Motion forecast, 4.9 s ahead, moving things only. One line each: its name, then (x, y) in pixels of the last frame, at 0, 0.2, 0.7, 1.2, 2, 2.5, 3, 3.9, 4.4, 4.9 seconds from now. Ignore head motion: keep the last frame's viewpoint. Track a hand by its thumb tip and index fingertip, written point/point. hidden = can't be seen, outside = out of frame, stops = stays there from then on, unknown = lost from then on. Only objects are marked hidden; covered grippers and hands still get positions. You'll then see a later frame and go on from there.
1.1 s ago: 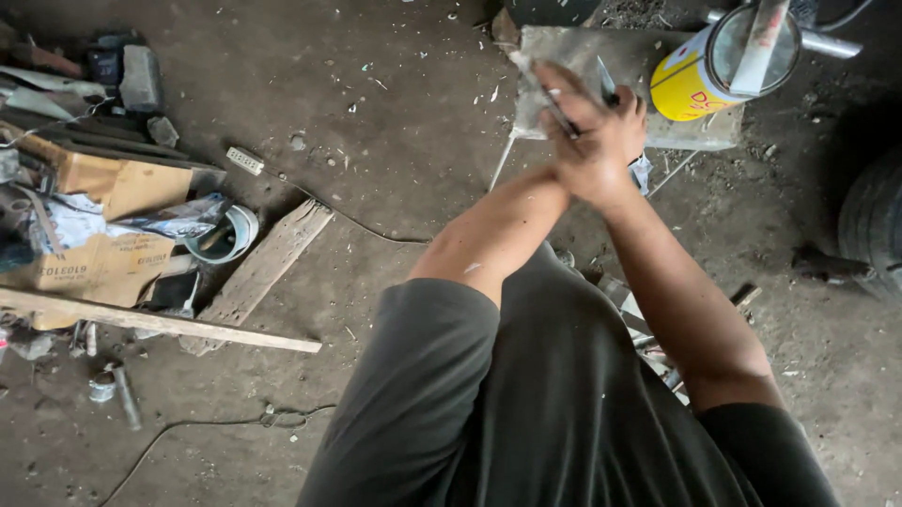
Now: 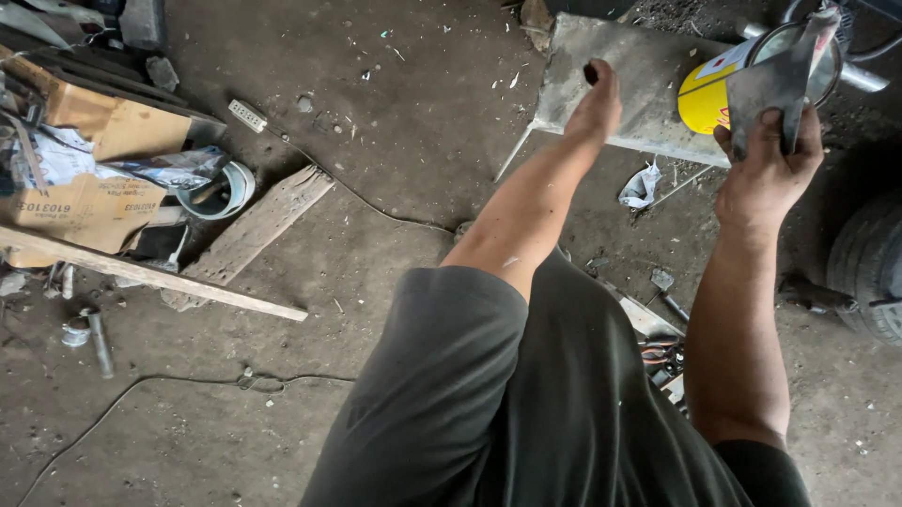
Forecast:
flat metal putty scraper: (768, 96) (766, 92) (762, 100) (770, 126) (590, 140) (728, 90) (711, 137) (648, 132) (668, 199) (646, 193)
flat metal putty scraper: (589, 73) (567, 65) (572, 69) (595, 98) (606, 48) (619, 174) (627, 127) (568, 171) (590, 194) (637, 147)
left hand: (592, 100)/(595, 82) (575, 90)/(579, 74) (577, 94)/(583, 77) (625, 135)/(629, 114) (596, 74)/(607, 39) (622, 151)/(635, 136) (618, 134)/(632, 120) (607, 158)/(635, 173) (613, 167)/(613, 202) (623, 147)/(614, 132)
right hand: (772, 107)/(783, 86) (771, 105)/(777, 89) (767, 109)/(779, 85) (778, 132)/(789, 109) (587, 153)/(598, 118) (715, 110)/(717, 101) (691, 159)/(722, 127) (636, 174)/(654, 145) (688, 196)/(710, 185) (634, 225)/(652, 195)

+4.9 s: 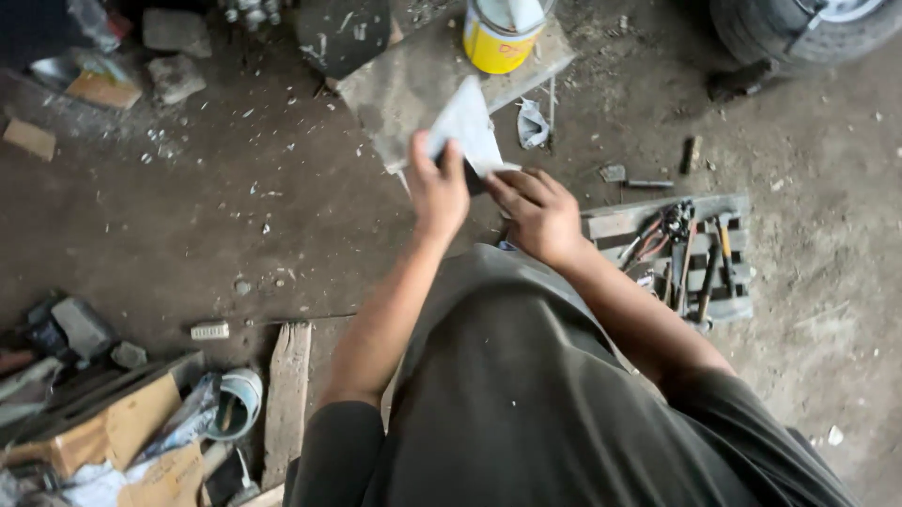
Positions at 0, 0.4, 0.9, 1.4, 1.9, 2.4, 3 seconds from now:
flat metal putty scraper: (496, 170) (726, 151) (665, 204) (585, 111) (521, 73) (481, 72) (489, 80)
flat metal putty scraper: (462, 134) (466, 167) (506, 185) (522, 131) (466, 108) (433, 112) (450, 119)
left hand: (452, 143)/(436, 136) (459, 165)/(445, 153) (498, 184)/(496, 168) (566, 167)/(578, 147) (521, 136)/(515, 121) (485, 139)/(474, 121) (498, 144)/(488, 124)
right hand: (511, 200)/(500, 172) (729, 134)/(733, 94) (681, 201)/(705, 190) (618, 128)/(604, 119) (502, 242)/(491, 212) (469, 317)/(443, 281) (469, 375)/(430, 354)

